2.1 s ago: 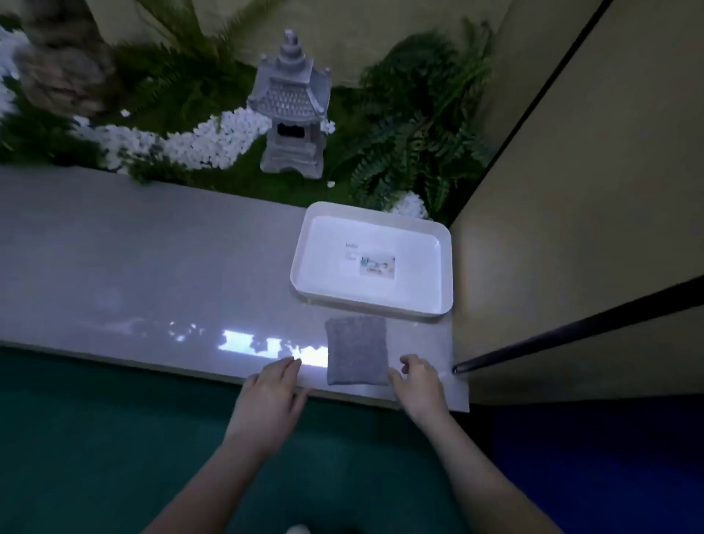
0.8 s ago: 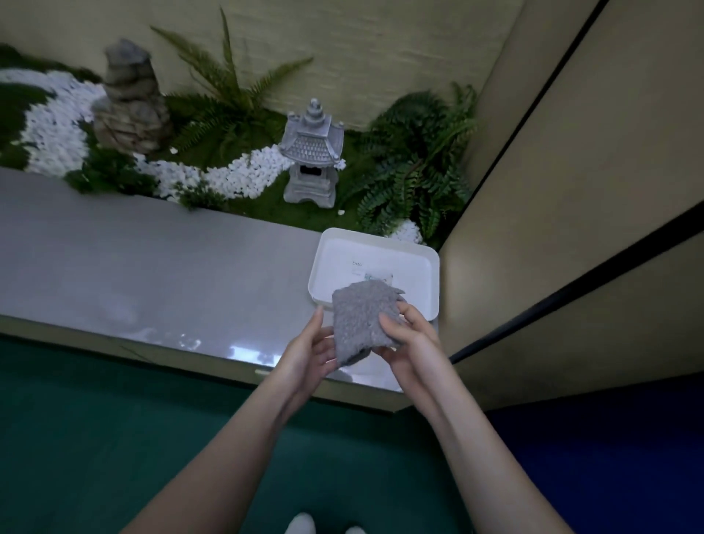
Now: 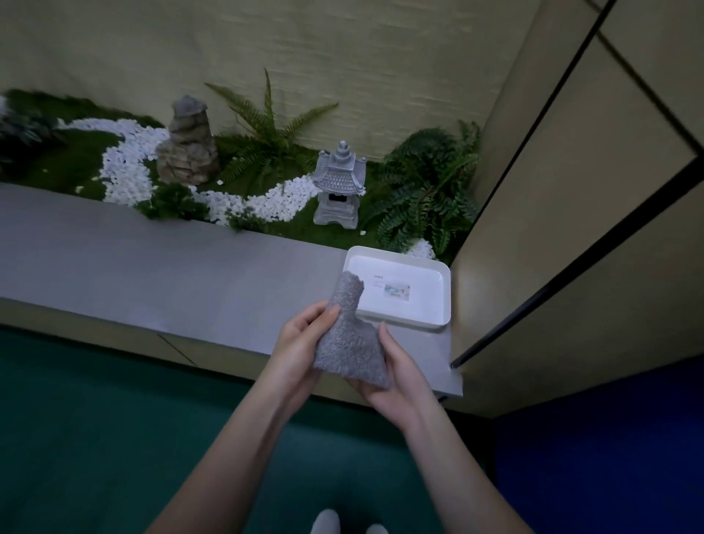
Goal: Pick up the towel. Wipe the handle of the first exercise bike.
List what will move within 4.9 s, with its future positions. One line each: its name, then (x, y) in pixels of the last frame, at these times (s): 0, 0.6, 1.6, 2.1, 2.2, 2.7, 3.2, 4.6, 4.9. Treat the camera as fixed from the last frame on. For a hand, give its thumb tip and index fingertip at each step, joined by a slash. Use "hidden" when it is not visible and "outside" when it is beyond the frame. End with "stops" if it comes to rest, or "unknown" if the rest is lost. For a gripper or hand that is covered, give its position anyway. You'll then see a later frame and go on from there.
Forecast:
grey folded towel: (351, 336) (334, 374) outside outside outside hidden hidden hidden hidden
left hand: (340, 309)/(353, 307) (327, 384)/(315, 370) outside outside outside unknown
right hand: (374, 320)/(342, 325) (339, 368)/(343, 376) outside outside outside unknown

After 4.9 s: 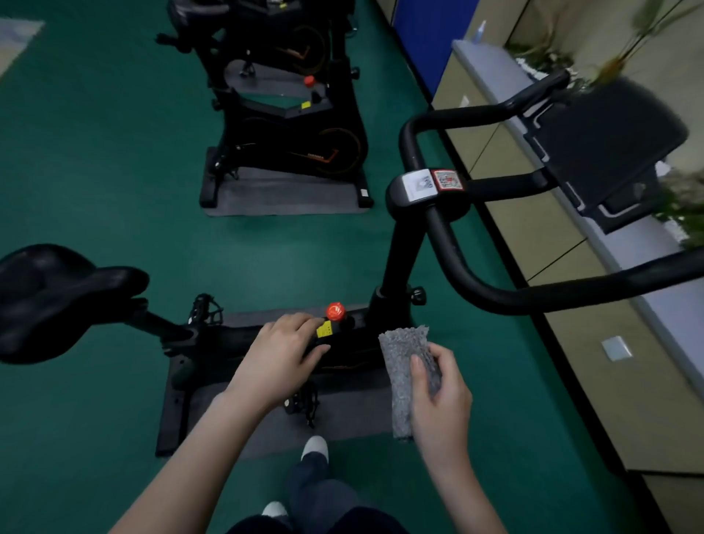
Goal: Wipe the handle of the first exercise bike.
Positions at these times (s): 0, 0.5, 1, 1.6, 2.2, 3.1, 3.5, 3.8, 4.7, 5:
grey folded towel: (406, 378) (399, 307) (446, 226) (440, 229) (442, 223) (458, 244) (450, 235) (448, 250) (425, 227) (436, 254)
left hand: (328, 341)/(325, 315) (371, 265)/(374, 242) (387, 201)/(398, 194) (416, 193)/(430, 182) (417, 194)/(432, 181) (431, 199)/(448, 187) (432, 200)/(448, 187) (433, 203)/(449, 188) (424, 183)/(447, 186) (424, 186)/(446, 187)
right hand: (414, 359)/(415, 347) (405, 292)/(413, 272) (459, 219)/(471, 203) (449, 220)/(460, 216) (456, 194)/(459, 204) (461, 240)/(472, 238) (452, 231)/(461, 232) (455, 247)/(469, 250) (415, 232)/(430, 227) (430, 258)/(443, 259)

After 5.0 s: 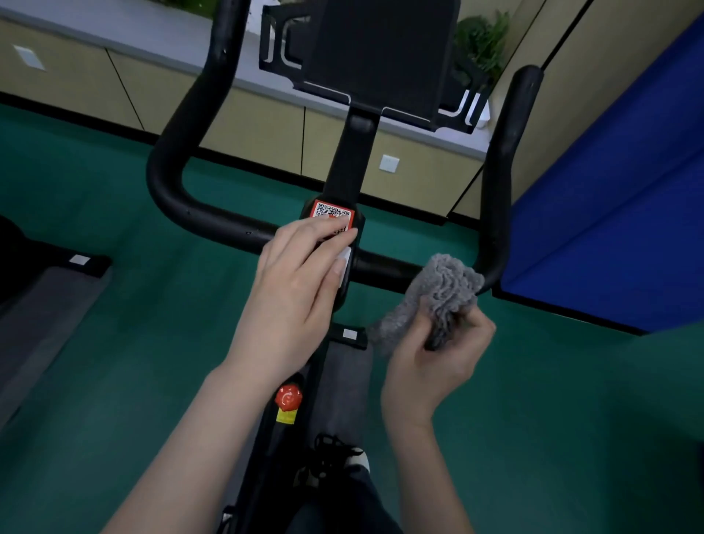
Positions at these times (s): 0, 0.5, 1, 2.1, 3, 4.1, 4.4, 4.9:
grey folded towel: (431, 299) (390, 360) (354, 326) (421, 325) (452, 255) (502, 277) (505, 284) (509, 285)
left hand: (336, 257)/(348, 228) (340, 256)/(348, 228) (340, 259)/(349, 229) (401, 277)/(388, 252) (403, 278)/(389, 253) (415, 280)/(396, 253) (449, 283)/(428, 256) (451, 283)/(431, 264)
right hand: (427, 307)/(450, 299) (395, 341)/(406, 340) (356, 303)/(367, 278) (428, 309)/(426, 290) (442, 248)/(436, 241) (499, 290)/(518, 272) (499, 296)/(522, 281) (513, 284)/(530, 276)

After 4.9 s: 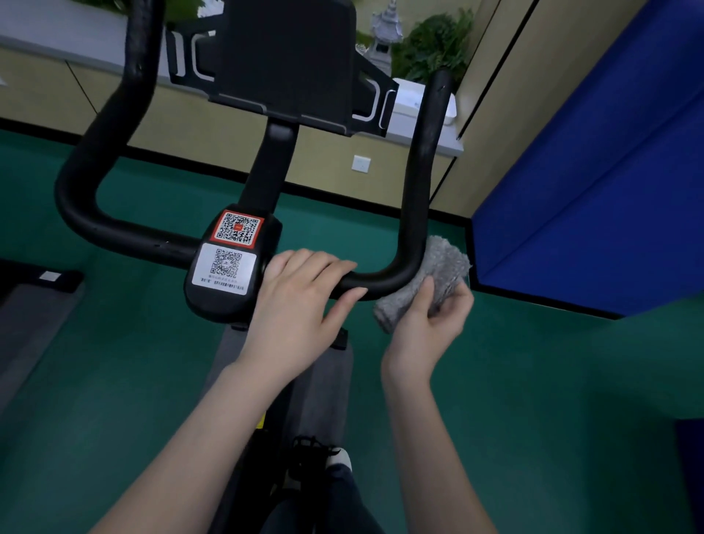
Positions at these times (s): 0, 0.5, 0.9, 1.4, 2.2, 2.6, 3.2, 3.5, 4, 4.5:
grey folded towel: (426, 282) (404, 303) (426, 279) (430, 245) (392, 251) (391, 237) (420, 211) (427, 213) (444, 220) (430, 249)
left hand: (360, 283)/(347, 266) (358, 284)/(347, 264) (359, 280)/(346, 264) (357, 280)/(345, 265) (364, 268)/(350, 271) (384, 254)/(360, 267) (425, 250)/(400, 256) (422, 252)/(400, 253) stops
right hand: (429, 280)/(444, 272) (409, 292)/(405, 284) (430, 268)/(436, 255) (427, 234)/(430, 218) (372, 250)/(367, 251) (380, 237)/(371, 236) (418, 203)/(410, 193) (436, 208)/(432, 193) (449, 217)/(457, 206) (435, 241)/(444, 240)

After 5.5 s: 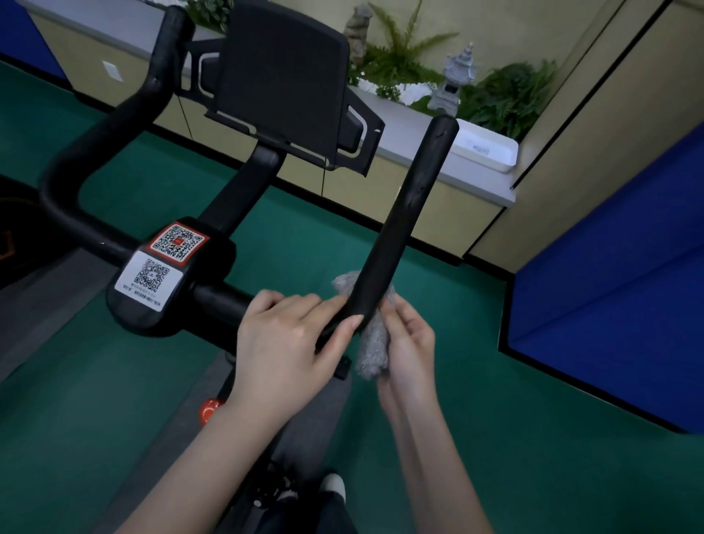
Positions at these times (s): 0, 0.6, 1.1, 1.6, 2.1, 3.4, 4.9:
grey folded towel: (372, 328) (400, 300) (402, 213) (369, 231) (364, 245) (419, 247) (431, 203)
left hand: (354, 311)/(342, 301) (385, 293)/(358, 284) (389, 284)/(365, 279) (384, 288)/(360, 285) (384, 290)/(359, 284) (392, 251)/(381, 228) (400, 238)/(387, 216)
right hand: (379, 301)/(366, 292) (405, 279)/(401, 268) (409, 234)/(399, 216) (369, 231)/(364, 236) (368, 233)/(362, 245) (426, 235)/(433, 227) (433, 196)/(441, 180)

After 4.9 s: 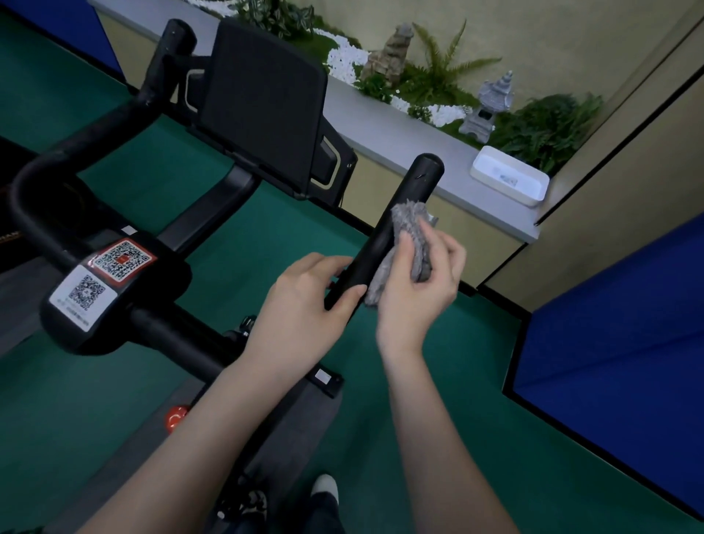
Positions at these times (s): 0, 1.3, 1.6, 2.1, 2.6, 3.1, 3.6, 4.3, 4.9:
grey folded towel: (404, 248) (382, 222) (376, 224) (385, 205) (425, 202) (419, 244) (378, 312) (417, 242) (422, 220)
left hand: (362, 284)/(354, 256) (362, 284)/(355, 259) (362, 283)/(356, 260) (368, 273)/(357, 246) (372, 271)/(367, 239) (373, 270)/(371, 240) (372, 271)/(370, 240) (374, 271)/(371, 241) (385, 254)/(367, 234)
right hand: (407, 241)/(418, 225) (360, 224)/(360, 212) (354, 224)/(356, 214) (381, 222)/(376, 209) (432, 191)/(437, 176) (429, 228)/(424, 219) (378, 280)/(367, 275) (424, 216)/(413, 209) (419, 200)/(416, 186)

